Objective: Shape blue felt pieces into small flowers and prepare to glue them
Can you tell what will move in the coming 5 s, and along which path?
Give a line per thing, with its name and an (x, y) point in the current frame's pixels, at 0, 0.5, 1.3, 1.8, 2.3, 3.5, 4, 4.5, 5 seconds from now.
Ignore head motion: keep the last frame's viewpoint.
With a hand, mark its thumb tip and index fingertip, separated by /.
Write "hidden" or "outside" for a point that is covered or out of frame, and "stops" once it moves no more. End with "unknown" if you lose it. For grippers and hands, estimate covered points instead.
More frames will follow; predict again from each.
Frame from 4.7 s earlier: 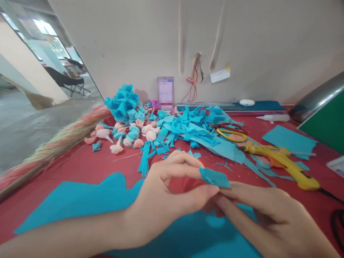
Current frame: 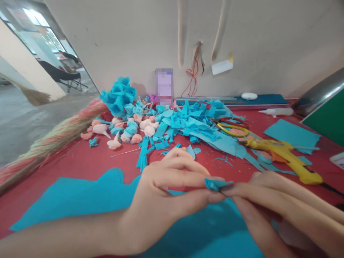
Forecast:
small blue felt flower on a thin stem: (216, 184) (219, 189) (219, 190) (219, 190) (217, 188) (212, 186) (209, 184) (216, 181) (214, 181)
left hand: (223, 196)/(225, 205) (220, 199)/(235, 205) (224, 203)/(230, 202) (224, 202)/(229, 199) (217, 199)/(229, 201) (225, 204)/(216, 199) (225, 206)/(208, 196) (220, 196)/(226, 194) (220, 192)/(223, 187)
right hand: (246, 201)/(233, 194) (251, 199)/(238, 198) (237, 187)/(234, 194) (237, 189)/(235, 197) (239, 189)/(233, 196) (233, 195)/(224, 195) (227, 199)/(224, 198) unknown

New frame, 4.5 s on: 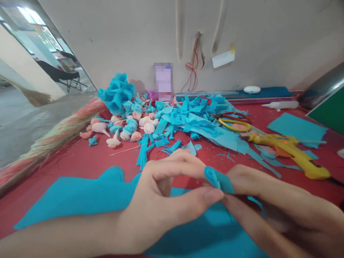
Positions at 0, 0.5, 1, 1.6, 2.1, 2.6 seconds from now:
left hand: (222, 197)/(229, 195) (223, 192)/(226, 187) (224, 196)/(220, 186) (227, 199)/(235, 195) (228, 203)/(233, 192) (229, 205)/(232, 196)

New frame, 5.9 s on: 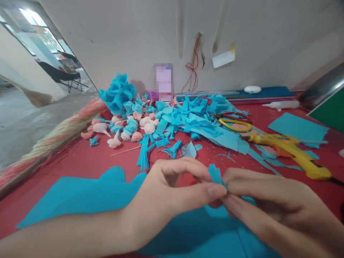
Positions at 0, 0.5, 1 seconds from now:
small blue felt flower on a thin stem: (216, 176) (215, 184) (217, 198)
left hand: (224, 191)/(223, 192) (225, 200)/(223, 197) (229, 216)/(234, 213)
right hand: (221, 194)/(219, 215) (233, 207)/(229, 235) (243, 215)/(233, 241)

